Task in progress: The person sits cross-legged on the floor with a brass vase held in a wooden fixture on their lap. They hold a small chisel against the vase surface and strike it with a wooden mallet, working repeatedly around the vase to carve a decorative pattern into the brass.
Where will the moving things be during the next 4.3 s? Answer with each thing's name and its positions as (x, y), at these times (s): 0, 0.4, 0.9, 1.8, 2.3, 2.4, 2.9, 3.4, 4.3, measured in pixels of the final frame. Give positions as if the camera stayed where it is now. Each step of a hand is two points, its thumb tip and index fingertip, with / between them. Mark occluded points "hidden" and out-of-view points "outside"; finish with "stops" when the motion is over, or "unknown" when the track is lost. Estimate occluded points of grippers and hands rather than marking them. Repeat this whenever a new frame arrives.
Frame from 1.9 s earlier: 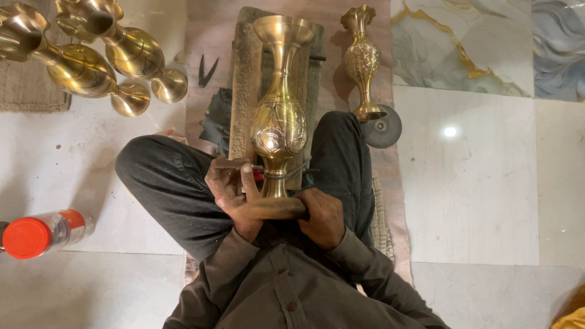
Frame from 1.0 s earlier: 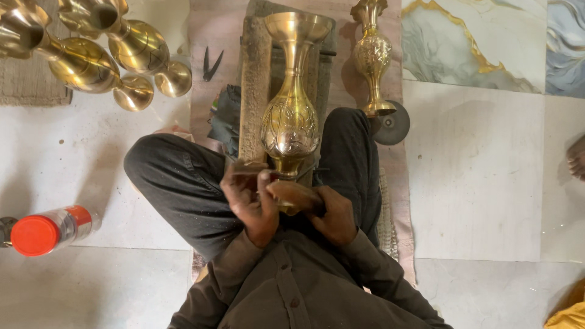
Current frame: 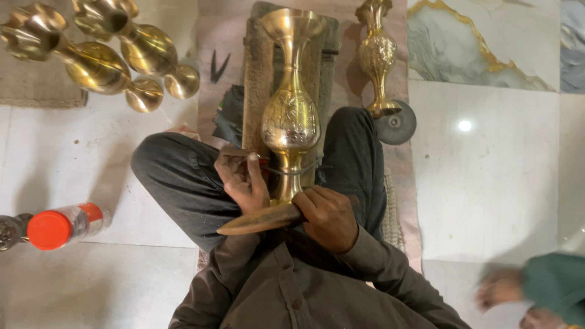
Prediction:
wooden mallet stick: (267, 219) (303, 196) (277, 221) (388, 149) (363, 118) (363, 109) (360, 99) (334, 64) (327, 68)
small chisel with red band: (247, 157) (253, 168) (245, 157) (260, 127) (284, 114) stops
left hand: (253, 150)/(230, 139) (260, 166)/(236, 153) (250, 151)/(226, 140) (270, 132)/(256, 106) (289, 122)/(284, 88) (288, 121)/(284, 86) (293, 118)/(287, 79) (294, 114)/(285, 76) (290, 116)/(285, 82)
right hand: (307, 211)/(302, 203) (312, 208)/(314, 190) (308, 215)/(303, 202) (378, 174)/(388, 141) (401, 144)/(382, 112) (403, 137)/(388, 104) (401, 113)/(385, 93) (386, 89)/(356, 45) (382, 84)/(351, 59)

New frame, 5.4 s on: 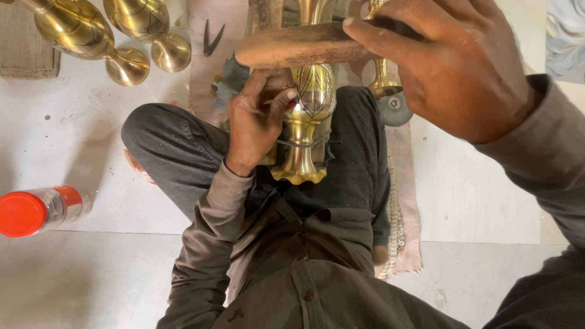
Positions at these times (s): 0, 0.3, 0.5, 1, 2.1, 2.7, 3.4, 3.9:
wooden mallet stick: (338, 43) (337, 17) (334, 20) (324, 34) (351, 47) (355, 49) (360, 56) (354, 60)
small chisel with red band: (289, 90) (289, 92) (288, 95) (288, 97) (286, 105) (286, 107) stops
left hand: (292, 93)/(282, 59) (291, 96)/(280, 61) (290, 95)/(277, 64) (288, 96)/(270, 63) (287, 100)/(266, 77) (286, 104)/(268, 87) (283, 105)/(266, 90) (285, 106)/(270, 93)
right hand: (403, 47)/(359, 33) (400, 37)/(368, 7) (416, 43)/(384, 14) (386, 45)/(356, 34) (372, 70)/(344, 41) (367, 74)/(340, 47) (364, 78)/(333, 51) (365, 86)/(340, 56)

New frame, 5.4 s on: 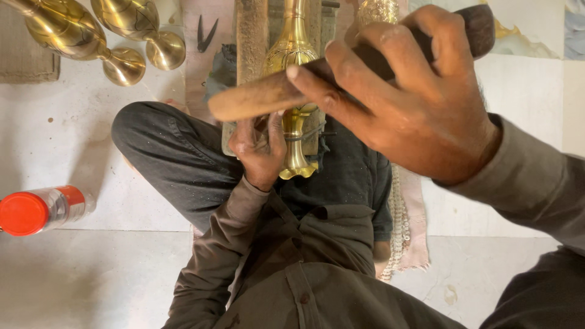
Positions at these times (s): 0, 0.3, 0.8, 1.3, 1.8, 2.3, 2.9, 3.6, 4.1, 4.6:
wooden mallet stick: (347, 69) (309, 95) (313, 99) (356, 81) (358, 91) (340, 111) (372, 98) (370, 98) (344, 124) (346, 122)
small chisel with red band: hidden hidden hidden hidden hidden hidden hidden hidden (274, 119) (258, 123)
left hand: (278, 108)/(265, 94) (276, 110)/(269, 98) (277, 112)/(261, 93) (278, 113)/(273, 101) (285, 113)/(279, 98) (282, 120)/(274, 103) (307, 133)/(318, 112) (286, 120)/(280, 107) (292, 125)/(274, 100) (282, 123)/(273, 111)
right hand: (342, 93)/(308, 72) (329, 100)/(285, 77) (342, 102)/(303, 83) (341, 96)/(311, 70) (352, 98)/(322, 82) (368, 103)/(334, 100) (356, 112)/(333, 93) (356, 113)/(350, 85) (368, 117)/(345, 117) (358, 124)/(346, 106)

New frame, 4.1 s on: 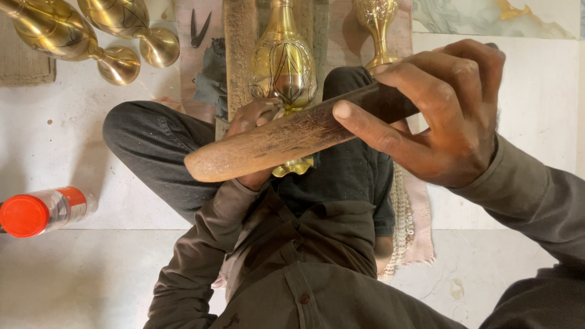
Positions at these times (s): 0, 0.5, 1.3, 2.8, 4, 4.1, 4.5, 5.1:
wooden mallet stick: (338, 119) (341, 116) (352, 144) (362, 89) (372, 43) (420, 47) (422, 55) (383, 59)
small chisel with red band: (270, 114) (254, 120) (227, 128) (299, 57) (308, 61) (310, 62) (309, 62) (318, 66)
left hand: (288, 120)/(269, 96) (278, 119)/(269, 107) (239, 122)/(216, 122) (298, 69)/(307, 22) (296, 72)/(319, 34) (298, 72)/(319, 35) (298, 75)/(316, 33) (299, 77)/(327, 37)
right hand: (364, 111)/(339, 112) (354, 118)/(339, 100) (378, 139)/(380, 111) (373, 133)/(383, 94) (413, 90)/(418, 45) (417, 94)/(440, 47) (413, 99)/(437, 54) (406, 111)/(419, 69)

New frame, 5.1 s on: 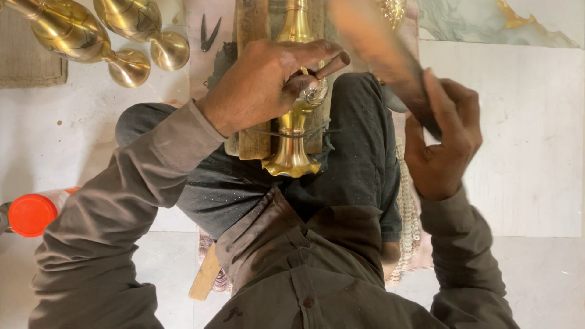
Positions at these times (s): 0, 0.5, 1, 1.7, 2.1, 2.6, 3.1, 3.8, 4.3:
wooden mallet stick: (391, 64) (410, 82) (437, 85) (431, 94) (427, 100) (443, 101) (402, 113) (422, 118) (381, 113)
small chisel with red band: (327, 70) (332, 80) (334, 86) (334, 90) (331, 92) (329, 99) (328, 102) (327, 105) (316, 105)
left hand: (308, 81)/(337, 41) (317, 92)/(346, 60) (319, 94)/(347, 67) (319, 94)/(350, 69) (314, 98)/(345, 76) (304, 103)/(343, 80) (305, 108)/(339, 93) (298, 101)/(335, 93) (295, 100)/(335, 97)
right hand: (413, 115)/(428, 74) (404, 128)/(425, 97) (399, 131)/(430, 105) (397, 136)/(429, 110) (399, 136)/(431, 112) (397, 134)/(428, 112) (394, 140)/(429, 119) (394, 139)/(427, 120) (391, 138)/(403, 121)

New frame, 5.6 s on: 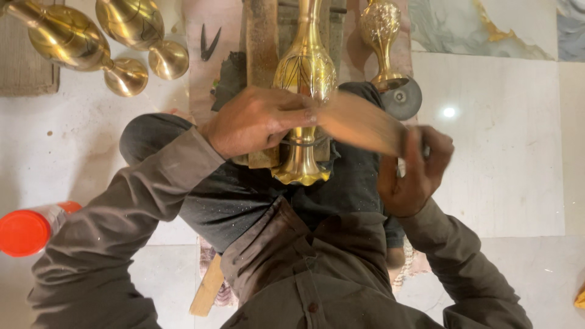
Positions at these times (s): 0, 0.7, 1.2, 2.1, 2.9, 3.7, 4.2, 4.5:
wooden mallet stick: (370, 128) (361, 130) (368, 95) (406, 45) (424, 45) (434, 49) (378, 53) (386, 57)
small chisel with red band: (306, 119) (310, 91) (313, 68) (318, 64) (322, 63) (323, 68) (324, 71) (328, 72)
left hand: (290, 120)/(323, 115) (291, 109)/(314, 109) (311, 85)/(317, 37) (312, 78)/(322, 33) (313, 76)/(329, 30) (313, 82)/(329, 38) (314, 82)/(333, 38) (313, 86)/(334, 44)
right hand: (393, 146)/(407, 127) (397, 146)/(399, 128) (391, 133)/(399, 96) (429, 94)/(438, 50) (430, 87)/(441, 37) (433, 92)/(457, 45) (424, 103)/(430, 60) (423, 110)/(436, 68)

